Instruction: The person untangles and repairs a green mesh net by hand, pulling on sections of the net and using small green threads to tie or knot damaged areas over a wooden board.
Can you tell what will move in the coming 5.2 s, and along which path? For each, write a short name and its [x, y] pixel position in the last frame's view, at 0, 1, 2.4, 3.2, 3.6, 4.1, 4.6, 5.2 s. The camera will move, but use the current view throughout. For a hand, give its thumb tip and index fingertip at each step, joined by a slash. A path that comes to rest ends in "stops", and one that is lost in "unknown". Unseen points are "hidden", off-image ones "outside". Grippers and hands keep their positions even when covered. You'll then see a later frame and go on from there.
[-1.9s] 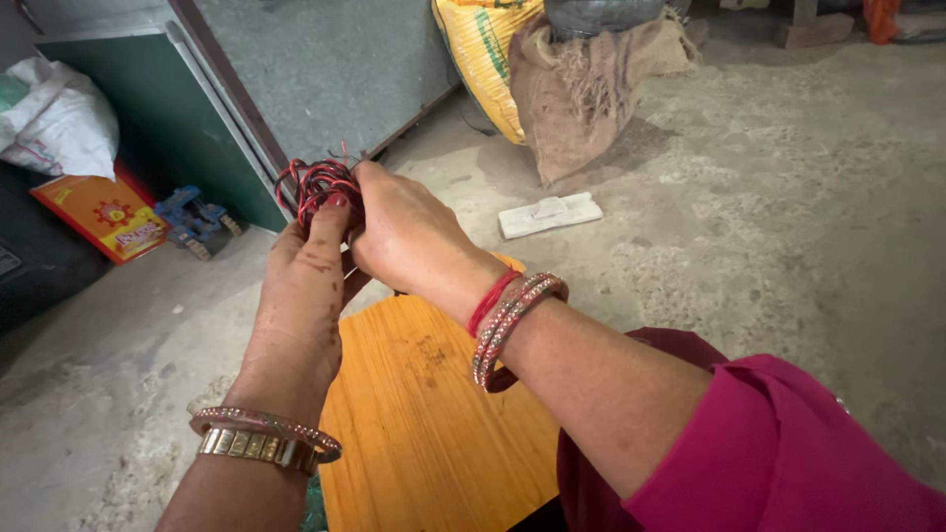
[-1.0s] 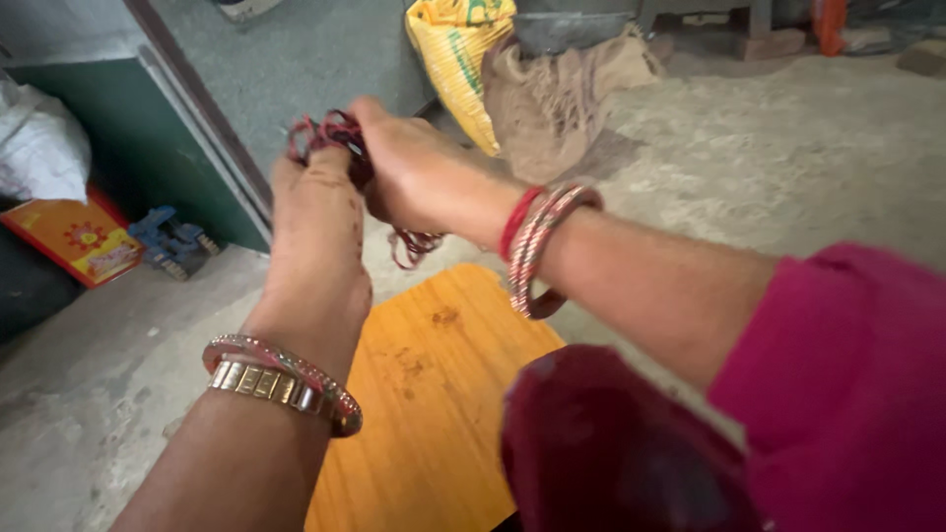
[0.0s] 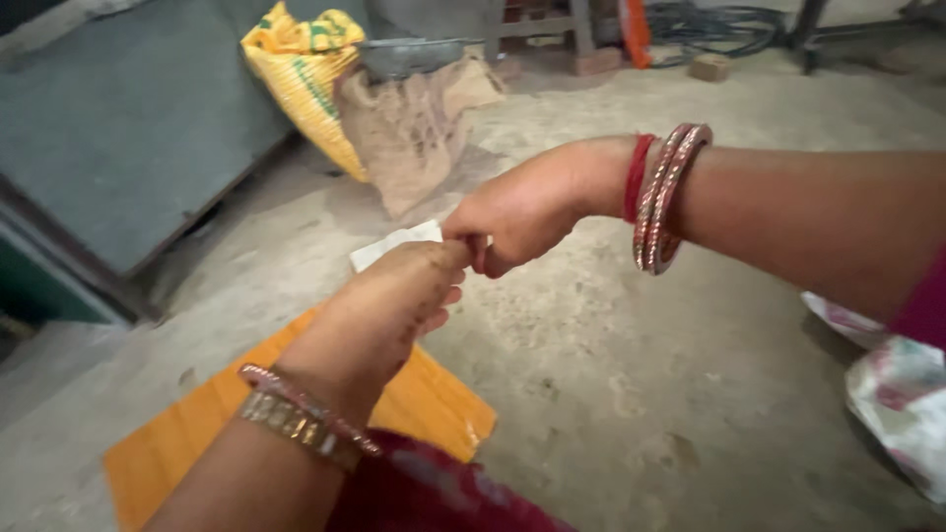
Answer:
left hand: [457, 251]/[466, 260] [124, 522]/outside outside outside outside outside [15, 453]/[28, 445] [165, 469]/[180, 478]
right hand: [488, 276]/[473, 268] outside/[149, 518] outside [61, 531]/outside [76, 530]/outside outside [12, 487]/[47, 461] [233, 296]/[257, 307]

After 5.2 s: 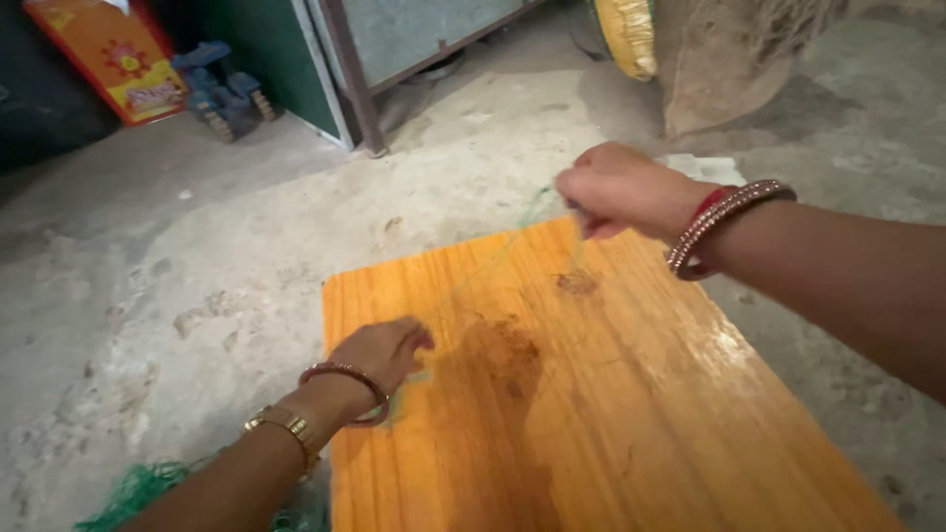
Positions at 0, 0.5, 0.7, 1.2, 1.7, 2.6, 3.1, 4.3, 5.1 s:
tangled green net twine: [155, 492] [411, 403] [456, 393] [531, 352] [579, 342] [519, 308] [556, 314] [539, 286] [532, 304]
left hand: [418, 337]/[421, 348] [463, 338]/[459, 363] [491, 330]/[493, 351] [517, 358]/[509, 343] [451, 335]/[460, 353] [369, 327]/[347, 261] [511, 336]/[502, 336] [471, 290]/[468, 300] [492, 311]/[483, 334]
right hand: [561, 188]/[574, 212] [619, 200]/[605, 188] [582, 275]/[541, 254] [622, 262]/[638, 290] [695, 291]/[694, 288] [615, 286]/[609, 305] [643, 265]/[623, 277] [558, 321]/[570, 334] [583, 309]/[561, 251]

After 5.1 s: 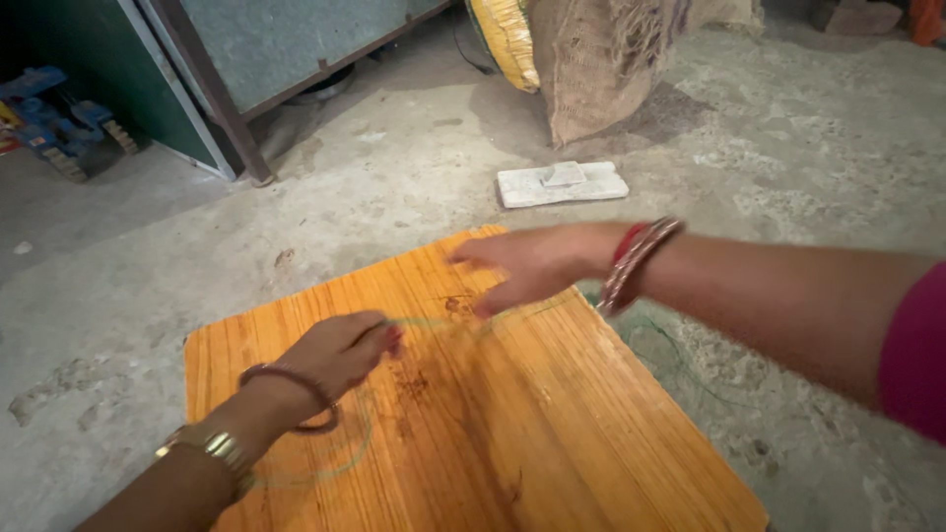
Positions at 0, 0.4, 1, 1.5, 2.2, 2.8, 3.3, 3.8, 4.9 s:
tangled green net twine: [414, 322] [434, 295] [433, 313] [459, 317] [489, 283] [666, 326] [656, 339] [688, 370] [165, 522]
left hand: [390, 332]/[388, 357] [391, 367]/[380, 389] [434, 301]/[431, 337] [355, 351]/[359, 383] [399, 330]/[401, 360] [529, 235]/[524, 254] [470, 268]/[464, 294] [485, 264]/[483, 284] [388, 241]/[382, 283]
right hand: [480, 315]/[455, 259] [505, 232]/[516, 257] [447, 327]/[439, 306] [595, 251]/[592, 247] [632, 226]/[616, 227] [549, 247]/[543, 259] [675, 163]/[684, 177] [511, 291]/[504, 289] [405, 276]/[412, 266]

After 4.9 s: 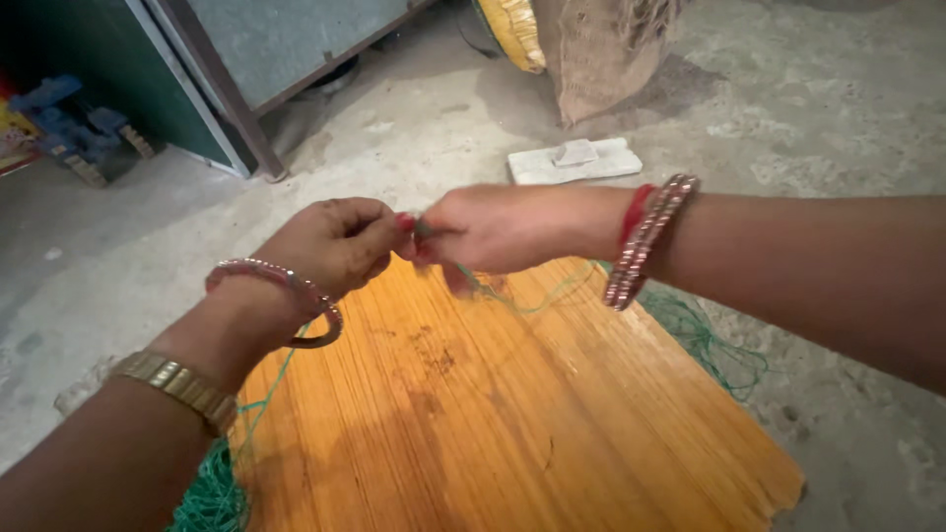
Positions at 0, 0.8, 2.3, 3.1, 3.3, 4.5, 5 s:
tangled green net twine: [210, 495] [188, 491] outside outside outside outside outside
left hand: [406, 222]/[401, 265] [327, 241]/[309, 288] [104, 239]/[154, 269] [117, 511]/[162, 475] [153, 517]/[166, 456] [66, 501]/[133, 475] outside/[31, 509]
right hand: [424, 256]/[430, 249] [543, 133]/[541, 159] [101, 88]/[121, 145] [206, 506]/[201, 401] [157, 470]/[191, 455] outside/[22, 477] outside

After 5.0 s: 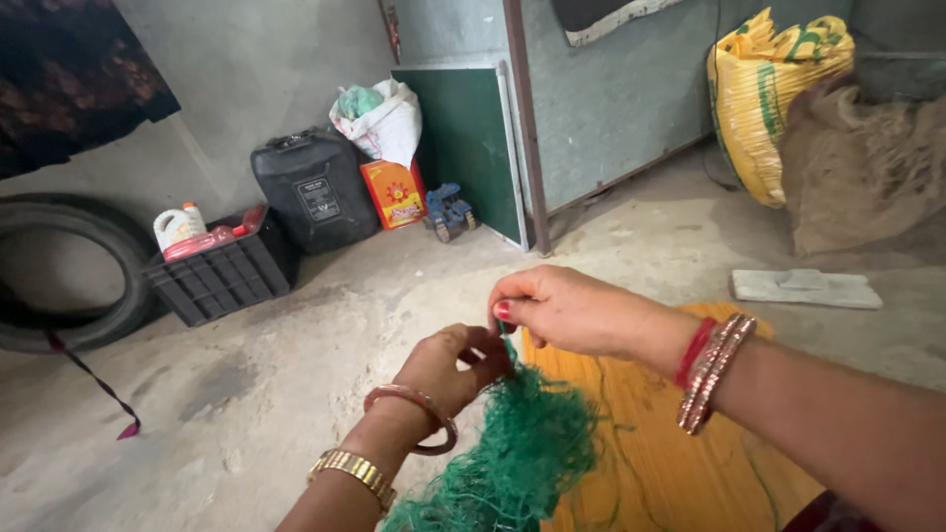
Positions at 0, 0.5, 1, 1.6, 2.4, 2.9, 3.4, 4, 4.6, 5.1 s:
tangled green net twine: [517, 451] [507, 458] [509, 452] [519, 433] [513, 433] [520, 430] [502, 425] [529, 415] [422, 438] [465, 479]
left hand: [503, 368]/[501, 353] [475, 368]/[473, 374] [475, 352]/[478, 356] [494, 349]/[495, 341] [494, 342]/[493, 341] [495, 344]/[504, 340] [481, 316]/[470, 302] [403, 314]/[419, 318] [307, 157]/[284, 102] [335, 312]/[350, 303]
right hand: [497, 312]/[496, 329] [490, 299]/[486, 328] [494, 272]/[489, 294] [519, 231]/[507, 256] [525, 336]/[527, 334] [537, 325]/[537, 321] [505, 337]/[502, 345] [546, 313]/[547, 315] [487, 354]/[493, 347] [451, 238]/[442, 255]

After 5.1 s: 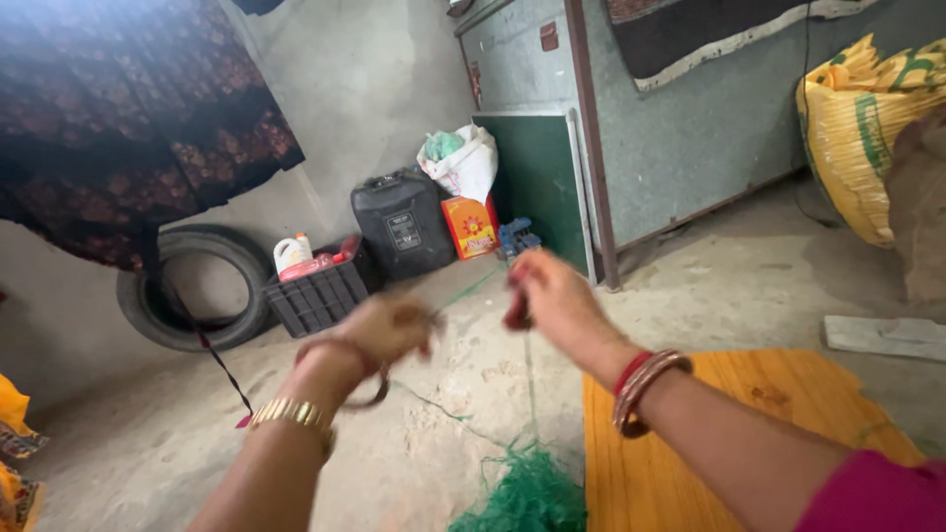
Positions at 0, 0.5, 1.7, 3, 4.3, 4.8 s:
tangled green net twine: [525, 495] [514, 493] [495, 503] [491, 502] [491, 478] [506, 492]
left hand: [420, 331]/[432, 324] [294, 192]/[314, 193] [476, 338]/[471, 358] [443, 276]/[454, 292] [481, 373]/[488, 382] [476, 369]/[488, 378]
right hand: [522, 272]/[514, 287] [534, 256]/[536, 236] [532, 296]/[525, 301] [615, 265]/[633, 240] [580, 330]/[576, 322] [513, 435]/[503, 407]

